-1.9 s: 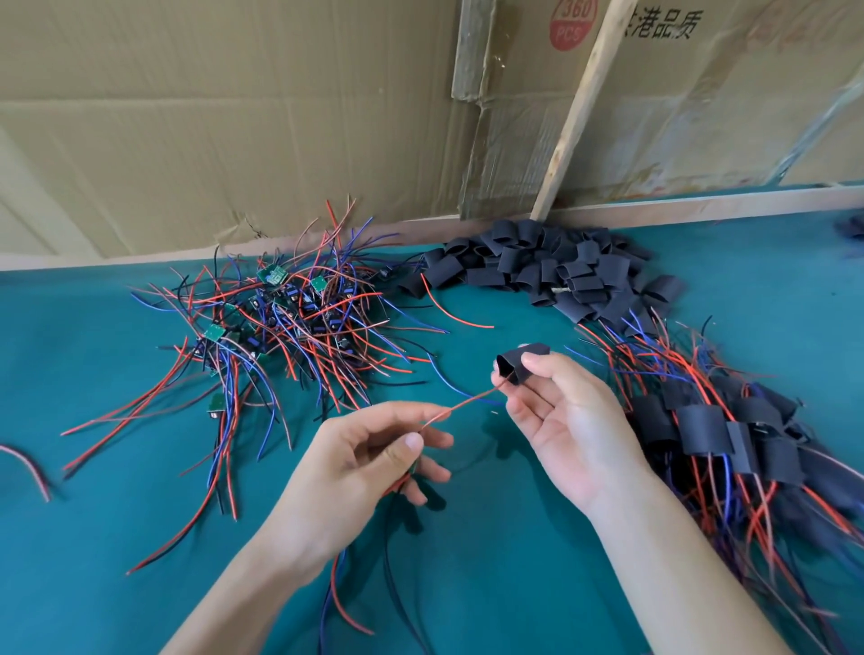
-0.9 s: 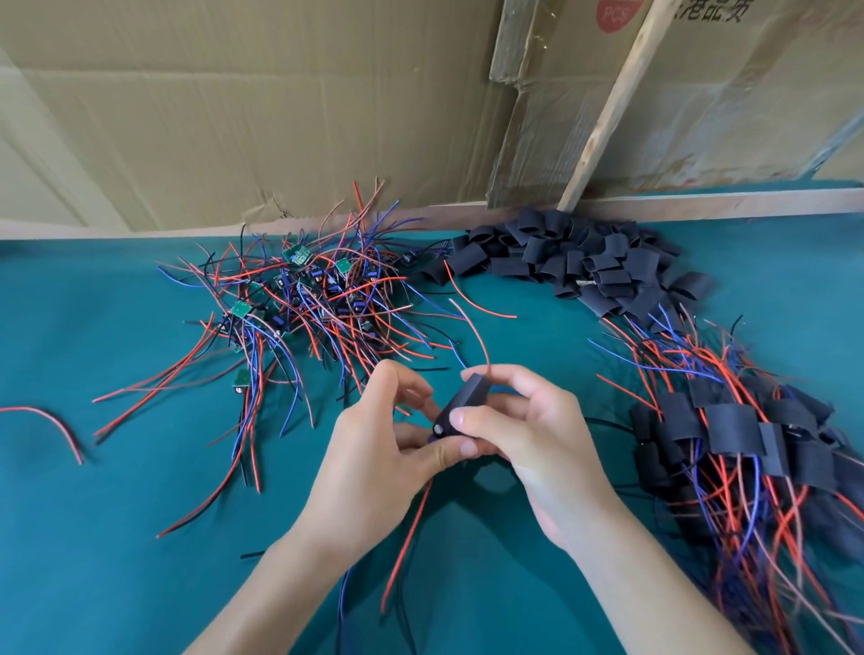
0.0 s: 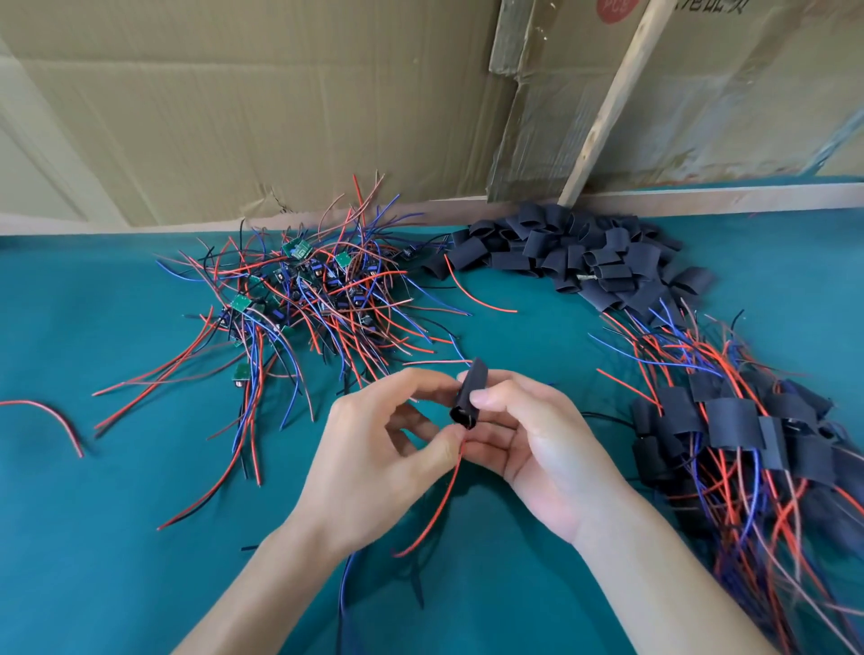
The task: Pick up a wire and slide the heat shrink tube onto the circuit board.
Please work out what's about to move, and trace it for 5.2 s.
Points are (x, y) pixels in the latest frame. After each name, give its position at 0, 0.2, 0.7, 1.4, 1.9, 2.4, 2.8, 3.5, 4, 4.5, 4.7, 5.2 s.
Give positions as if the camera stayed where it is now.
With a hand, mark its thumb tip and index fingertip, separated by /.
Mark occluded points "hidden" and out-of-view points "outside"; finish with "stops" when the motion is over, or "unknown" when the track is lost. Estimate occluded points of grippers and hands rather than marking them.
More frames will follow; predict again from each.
small circuit board with wires: (463, 413) (461, 407) (627, 359) hidden hidden hidden hidden hidden hidden hidden hidden hidden
black heat shrink tube: (470, 392) (464, 394) (624, 342) hidden hidden hidden hidden hidden hidden hidden hidden hidden
small circuit board with wires: hidden hidden hidden hidden (365, 329) (382, 337) (414, 304) (422, 438) (415, 448) (407, 466) stops
black heat shrink tube: hidden hidden hidden hidden hidden hidden hidden hidden hidden (618, 240) (622, 235) (448, 404)
left hand: (460, 431)/(465, 391) (452, 424)/(458, 396) (437, 394)/(432, 388) (402, 404)/(401, 399) (395, 403)/(393, 406) (394, 405)/(392, 408) (390, 399)/(398, 399) (424, 402)/(439, 389) (423, 405)/(445, 402) (415, 394)/(436, 403) (418, 397)/(437, 410) (420, 389)/(434, 389)
right hand: (471, 403)/(453, 385) (466, 406)/(447, 387) (639, 375)/(594, 330) (390, 330)/(371, 337) (363, 335)/(367, 325) (385, 354)/(373, 335) (408, 323)/(417, 303) (490, 344)/(495, 337) (596, 278)/(615, 272) (612, 264)/(627, 245) (610, 254)/(623, 226) (429, 439)/(444, 397)

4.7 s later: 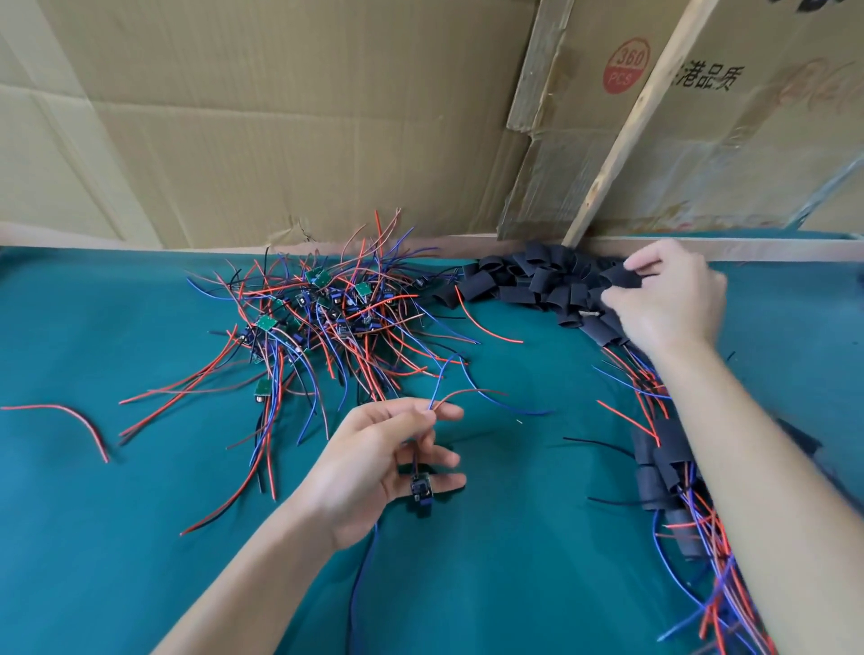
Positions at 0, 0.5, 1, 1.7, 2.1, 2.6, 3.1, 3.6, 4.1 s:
small circuit board with wires: (421, 490) (422, 490) (412, 493) (411, 492) (411, 499) (418, 506) (416, 510) stops
black heat shrink tube: (622, 278) (459, 428) (451, 436) (488, 417) (530, 390) (537, 392) (536, 394) (531, 417) (470, 444)
left hand: (432, 419)/(448, 432) (434, 412)/(448, 412) (433, 414)/(454, 418) (432, 414)/(451, 411) (438, 423)/(456, 423) (453, 449)/(498, 422) (456, 459)/(503, 453) (451, 458)/(495, 467) (464, 448)/(489, 420)
right hand: (611, 294)/(623, 270) (440, 459)/(456, 420) (451, 459)/(455, 440) (478, 426)/(496, 413) (530, 396)/(545, 385) (554, 391)/(549, 380) (561, 393)/(550, 381) (540, 418)/(543, 379) (484, 427)/(492, 380)

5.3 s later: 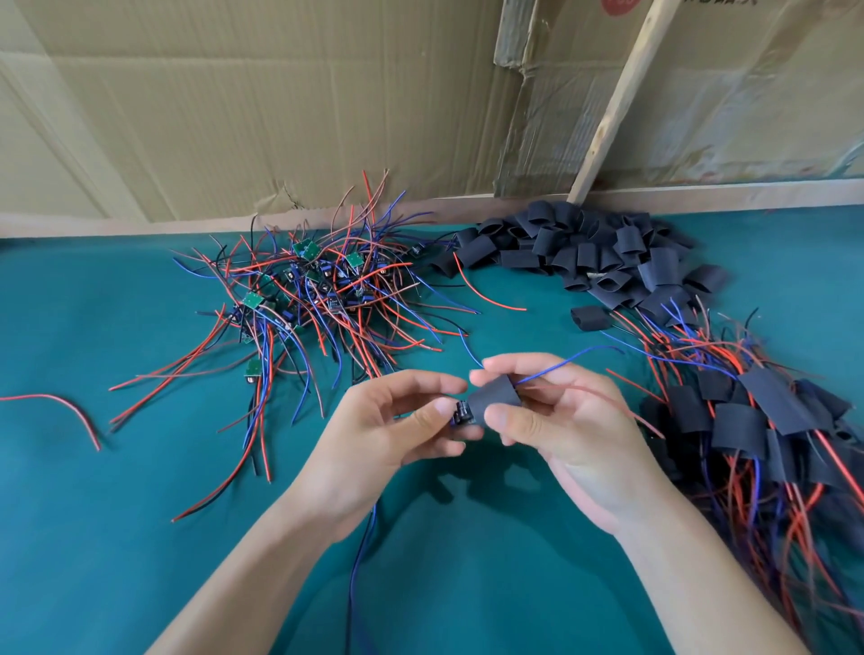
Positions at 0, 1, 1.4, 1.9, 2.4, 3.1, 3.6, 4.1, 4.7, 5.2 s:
small circuit board with wires: (462, 412) (461, 398) (461, 406) (470, 412) (597, 485) stops
black heat shrink tube: (493, 400) (479, 395) (476, 399) (475, 409) (597, 485) stops
small circuit board with wires: hidden hidden hidden hidden hidden hidden (401, 298) (406, 262) (401, 396) (422, 414)
black heat shrink tube: (591, 317) (591, 317) (591, 317) (591, 317) (591, 317) (506, 333) (450, 406) stops
left hand: (454, 402)/(466, 389) (448, 394)/(448, 395) (451, 399)/(444, 377) (451, 420)/(455, 408) (467, 444)/(479, 439) (426, 415)/(437, 419) (436, 417)/(444, 400) (467, 431)/(469, 392) (403, 369)/(406, 383) (418, 402)/(432, 382)
right hand: (491, 415)/(487, 374) (468, 412)/(476, 379) (474, 410)/(470, 377) (478, 383)/(471, 379) (641, 351)/(647, 316) (490, 325)/(497, 317) (393, 301)/(401, 289) (457, 269)/(464, 280) (397, 491)/(406, 490) (444, 429)/(442, 399)

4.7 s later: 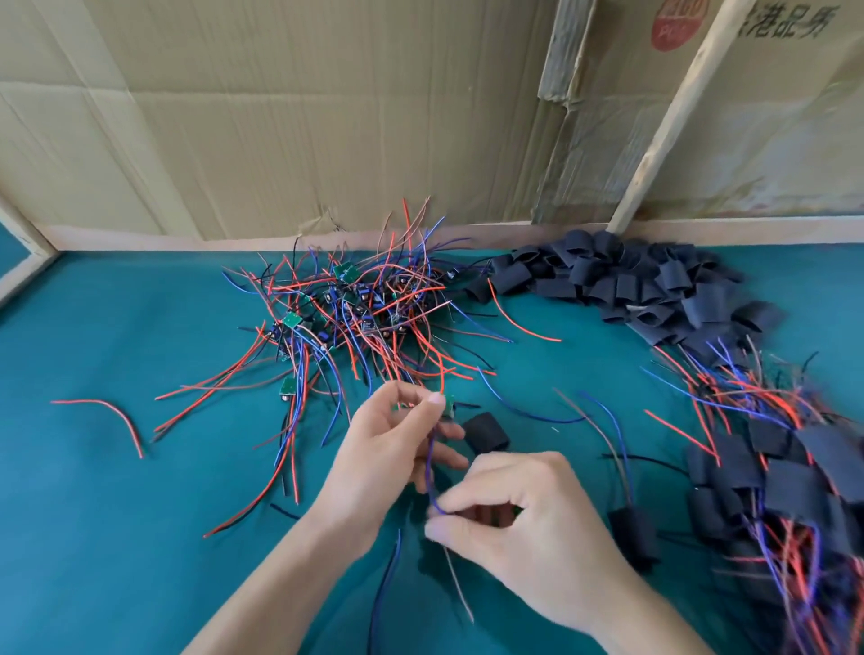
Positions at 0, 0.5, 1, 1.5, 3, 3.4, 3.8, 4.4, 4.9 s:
small circuit board with wires: (435, 427) (454, 445) (441, 477) (446, 466) (482, 439) (491, 438) (489, 446) (495, 447) (497, 445)
black heat shrink tube: (485, 434) (484, 439) (508, 455) (624, 379) (509, 418) (520, 419) (515, 425) (521, 424) (503, 435)
left hand: (437, 398)/(439, 412) (452, 434)/(466, 413) (477, 459)/(460, 466) (499, 463)/(496, 460) (487, 459)/(484, 436) (484, 463)/(488, 441) (488, 465)/(486, 445) (499, 464)/(495, 441) (497, 463)/(481, 447)
right hand: (427, 526)/(436, 526) (475, 462)/(474, 430) (513, 469)/(491, 438) (620, 393)/(606, 347) (508, 424)/(514, 399) (514, 423)/(518, 411) (512, 428)/(516, 415) (516, 427)/(518, 416) (507, 439)/(494, 423)

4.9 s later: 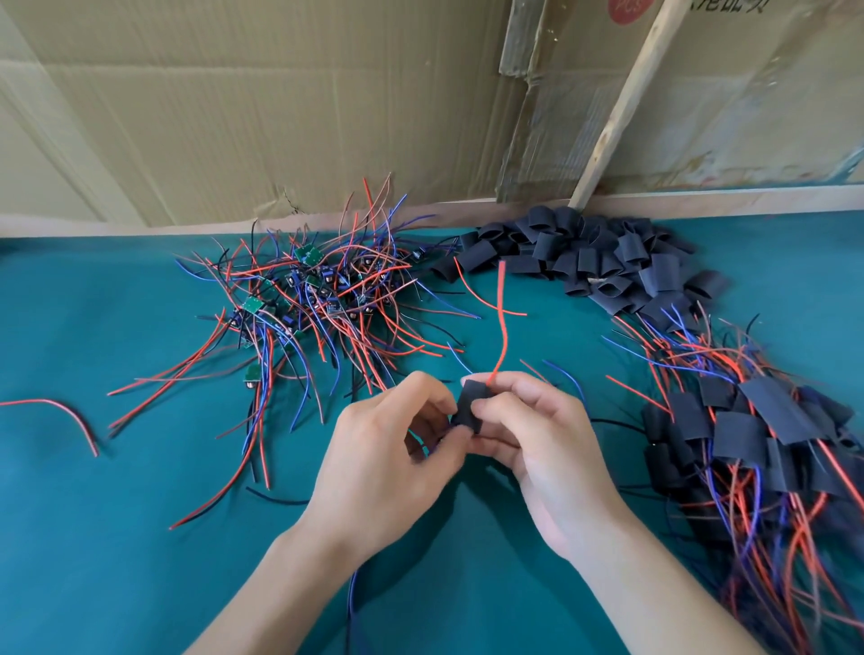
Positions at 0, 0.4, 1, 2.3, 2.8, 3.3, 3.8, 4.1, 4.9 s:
small circuit board with wires: (464, 416) (465, 423) (797, 414) hidden hidden hidden hidden hidden hidden
black heat shrink tube: (470, 405) (468, 418) (795, 409) hidden hidden hidden hidden hidden hidden
small circuit board with wires: hidden hidden hidden (358, 296) (443, 233) (440, 429) (440, 442) (429, 442) (418, 446)
left hand: (465, 434)/(449, 419) (463, 437)/(458, 417) (463, 441)/(458, 448) (445, 443)/(445, 435) (421, 404)/(426, 412) (446, 409)/(469, 400) (440, 408)/(460, 403) (429, 412)/(457, 410) (432, 397)/(453, 397)
right hand: (475, 411)/(460, 395) (464, 391)/(452, 394) (753, 368)/(742, 343) (359, 306)/(360, 300) (449, 229)/(472, 205) (435, 451)/(438, 417) (601, 297)/(588, 272) (620, 265)/(597, 269) (453, 441)/(461, 399)

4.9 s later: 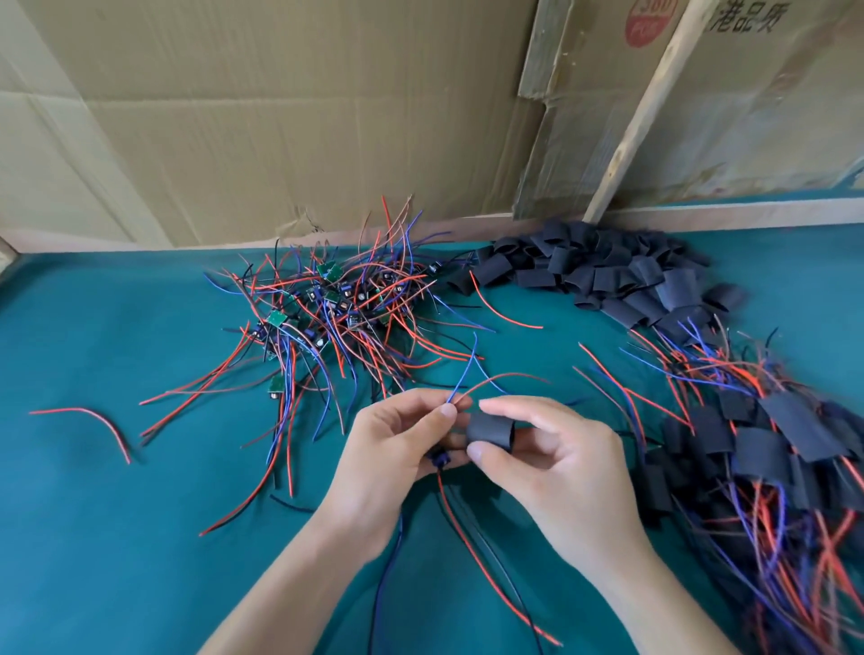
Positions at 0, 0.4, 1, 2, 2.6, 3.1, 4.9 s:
small circuit board with wires: (439, 458) (433, 454) (449, 462) (453, 480) (494, 468) (491, 440) hidden
black heat shrink tube: (490, 429) (563, 391) (570, 377) (514, 422) (541, 411) (519, 419) hidden
left hand: (451, 410)/(473, 409) (441, 405)/(465, 399) (462, 417)/(485, 413) (485, 436)/(506, 432) (488, 473)/(498, 418) (494, 460)/(486, 442) (477, 455)/(488, 455)
right hand: (474, 453)/(481, 411) (555, 405)/(562, 372) (573, 392)/(555, 368) (512, 444)/(515, 414) (534, 417)/(552, 409) (502, 424)/(513, 408) (712, 285)/(696, 266)

